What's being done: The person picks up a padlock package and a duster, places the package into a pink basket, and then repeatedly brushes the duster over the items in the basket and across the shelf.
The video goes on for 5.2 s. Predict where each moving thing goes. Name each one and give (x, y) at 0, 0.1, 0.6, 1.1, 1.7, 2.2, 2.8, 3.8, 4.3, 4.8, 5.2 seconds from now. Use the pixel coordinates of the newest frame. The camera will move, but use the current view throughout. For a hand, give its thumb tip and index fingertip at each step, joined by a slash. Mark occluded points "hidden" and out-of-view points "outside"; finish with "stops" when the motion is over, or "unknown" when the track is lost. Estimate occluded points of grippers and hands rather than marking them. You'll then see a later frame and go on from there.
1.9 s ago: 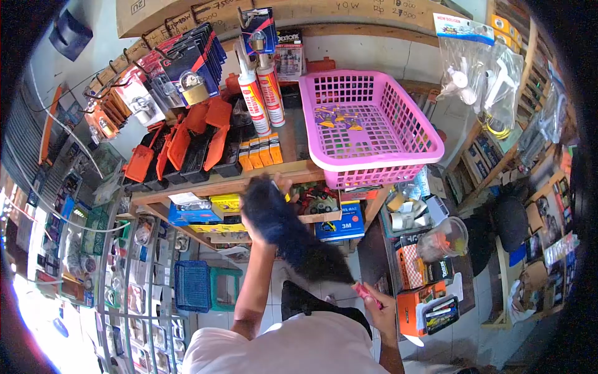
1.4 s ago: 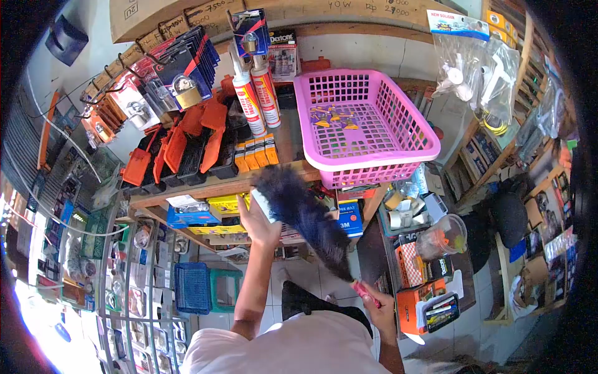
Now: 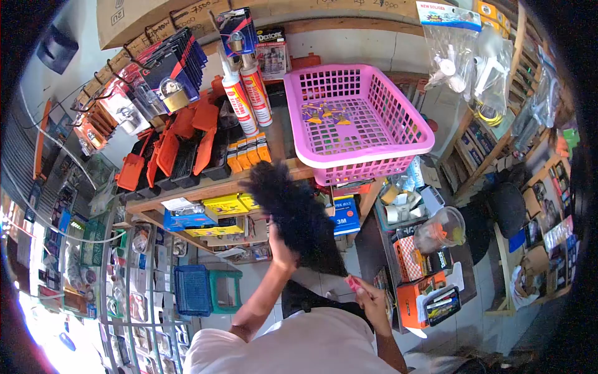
black and blue feather duster with pink handle: (301, 224) (300, 222) (298, 221) (385, 122) (378, 112) stops
blue padlock package: hidden hidden hidden (280, 239) (274, 237) (267, 175) (219, 40) (238, 33) stops
purple and yellow padlock package: hidden hidden hidden hidden hidden hidden hidden hidden hidden (320, 108) (311, 58)
left hand: (266, 215)/(284, 199) (266, 213)/(284, 196) (273, 227)/(292, 213) (260, 224)/(279, 213) (267, 231)/(271, 226) (245, 178)/(253, 161) (202, 58)/(220, 54) (238, 83)/(254, 77) (322, 177)/(319, 148) (315, 170)/(313, 150) (308, 163)/(301, 134)
right hand: (358, 289)/(353, 278) (358, 287)/(353, 276) (356, 288)/(352, 277) (446, 205)/(448, 178) (415, 141)/(430, 118) (276, 197)/(277, 184) (234, 33)/(241, 44) (253, 30)/(260, 41) (319, 109)/(325, 104) (319, 118)/(320, 109) (313, 81)/(323, 56)

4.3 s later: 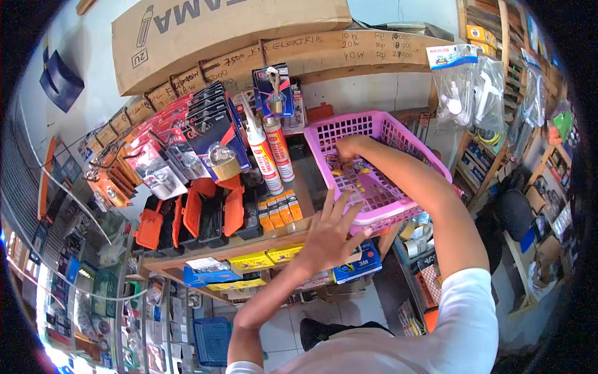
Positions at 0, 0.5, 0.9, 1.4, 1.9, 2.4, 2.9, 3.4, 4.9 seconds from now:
black and blue feather duster with pink handle: (404, 157) (404, 157) (404, 157) (404, 157) (402, 169) (416, 181) (351, 286) (344, 301) (347, 289)
purple and yellow padlock package: hidden (340, 159) (347, 119) (370, 258) (364, 265) (319, 258) hidden hidden (317, 287)
left hand: (366, 232)/(360, 205) (358, 226)/(354, 207) (358, 223)/(348, 197) (340, 238)/(383, 233) (332, 246)/(374, 237) (286, 249)/(325, 232) (301, 254)/(336, 236) (310, 264)/(337, 245) (300, 274)/(318, 258)
right hand: (342, 161)/(346, 156) (340, 169)/(340, 159) (353, 142)/(357, 115) (398, 237)/(390, 188) (421, 185)/(426, 171) (454, 258)/(449, 247) (396, 328)/(392, 318) (391, 333)/(385, 321) (374, 334)/(371, 329)

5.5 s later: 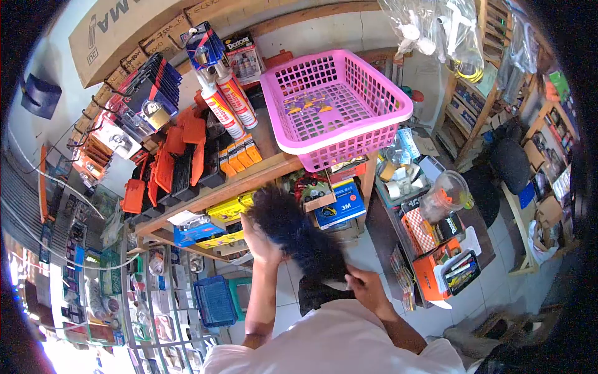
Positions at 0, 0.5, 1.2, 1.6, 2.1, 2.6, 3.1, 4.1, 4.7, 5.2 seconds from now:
black and blue feather duster with pink handle: (303, 241) (307, 233) (314, 228) (311, 243) (306, 258) (303, 224) (302, 239) (304, 237) (295, 246) (294, 240)
purple and yellow padlock package: (266, 225) (262, 226) (281, 231) (282, 222) (285, 210) hidden hidden hidden (272, 204) hidden
left hand: (240, 211)/(263, 193) (238, 213)/(259, 193) (265, 210)/(279, 202) (254, 211)/(281, 193) (252, 214)/(283, 193) (293, 221)/(314, 209) (275, 225)/(305, 208) (239, 210)/(263, 187) (237, 209)/(258, 190) (235, 213)/(261, 190)
right hand: (343, 280)/(342, 271) (348, 274)/(347, 264) (354, 279)/(353, 274) (357, 282)/(355, 273) (359, 280)/(356, 273) (344, 270)/(341, 271) (340, 272)/(345, 278) (368, 282)/(367, 266) (366, 286)/(363, 273) (367, 280)/(364, 266)

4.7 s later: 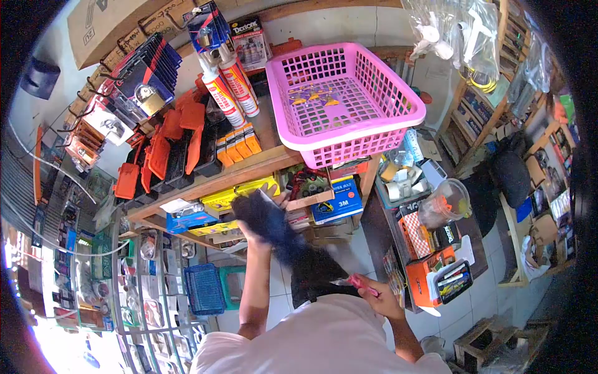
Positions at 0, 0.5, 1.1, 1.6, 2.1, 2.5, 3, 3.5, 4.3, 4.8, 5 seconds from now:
black and blue feather duster with pink handle: (290, 243) (290, 238) (287, 237) (282, 244) (281, 228) (284, 239) (288, 242) (314, 130) (331, 77) stops
purple and yellow padlock package: (269, 198) hidden hidden hidden hidden hidden (227, 203) (284, 228) (260, 201) (259, 38) (261, 15)
left hand: (232, 202)/(255, 183) (230, 207)/(259, 184) (226, 209)/(254, 188) (217, 210)/(250, 189) (240, 212)/(269, 194) (216, 213)/(246, 192) (206, 210)/(235, 191) (265, 213)/(287, 218) (246, 194)/(248, 190) (241, 48)/(244, 38) (254, 33)/(254, 20)
right hand: (360, 290)/(357, 276) (361, 285)/(359, 270) (357, 291)/(355, 277) (360, 290)/(357, 275) (347, 280)/(343, 266) (352, 285)/(348, 277) (355, 287)/(350, 280) (416, 241)/(413, 217) (386, 117)/(397, 93) (271, 61)/(270, 66) (270, 27)/(266, 32)

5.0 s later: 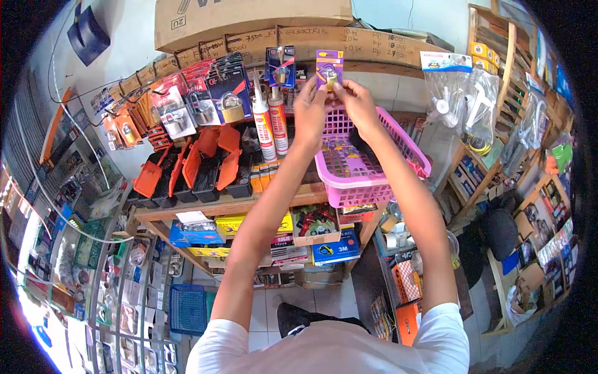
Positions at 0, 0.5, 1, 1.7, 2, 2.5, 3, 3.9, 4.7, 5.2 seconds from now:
black and blue feather duster with pink handle: (363, 141) (363, 141) (363, 141) (363, 141) (363, 141) (363, 141) (378, 148) (307, 279) (315, 266) (302, 277)
purple and yellow padlock package: hidden hidden hidden (328, 145) (326, 141) (331, 128) (302, 159) (304, 228) hidden hidden
left hand: (326, 86)/(324, 75) (329, 85)/(317, 71) (327, 112)/(305, 99) (326, 144)/(310, 122) (324, 144)/(312, 121) (342, 133)/(328, 122) (307, 156)/(314, 144) (291, 231)/(308, 223) (272, 238)/(296, 227) (270, 239)/(298, 229)
right hand: (335, 84)/(329, 87) (331, 74)/(327, 78) (328, 111)/(327, 119) (323, 150)/(321, 149) (323, 145)/(322, 143) (336, 125)/(333, 122) (390, 158)/(392, 152) (352, 313)/(344, 300) (346, 311)/(340, 297) (342, 307)/(338, 296)

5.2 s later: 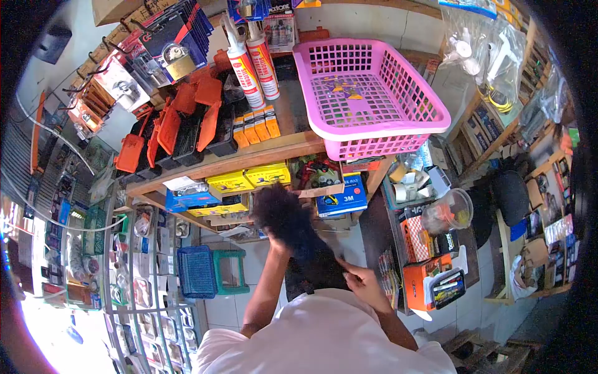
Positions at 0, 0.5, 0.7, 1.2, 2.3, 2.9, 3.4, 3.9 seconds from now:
black and blue feather duster with pink handle: (301, 238) (314, 226) (308, 234) (305, 232) (310, 241) (317, 225) (304, 234) (316, 218)
purple and yellow padlock package: hidden (271, 203) hidden hidden hidden (276, 199) (291, 188) (280, 202)
left hand: (260, 202)/(291, 188) (255, 198)/(279, 184) (251, 198)/(275, 183) (255, 194)/(279, 178) (265, 192)/(283, 186) (263, 196)/(287, 183) stops
right hand: (344, 275)/(340, 262) (348, 275)/(343, 261) (349, 276)/(343, 263) (350, 271)/(345, 258) (358, 275)/(352, 262) (356, 267)/(354, 252) (352, 269)/(346, 258) (349, 266)/(346, 256)

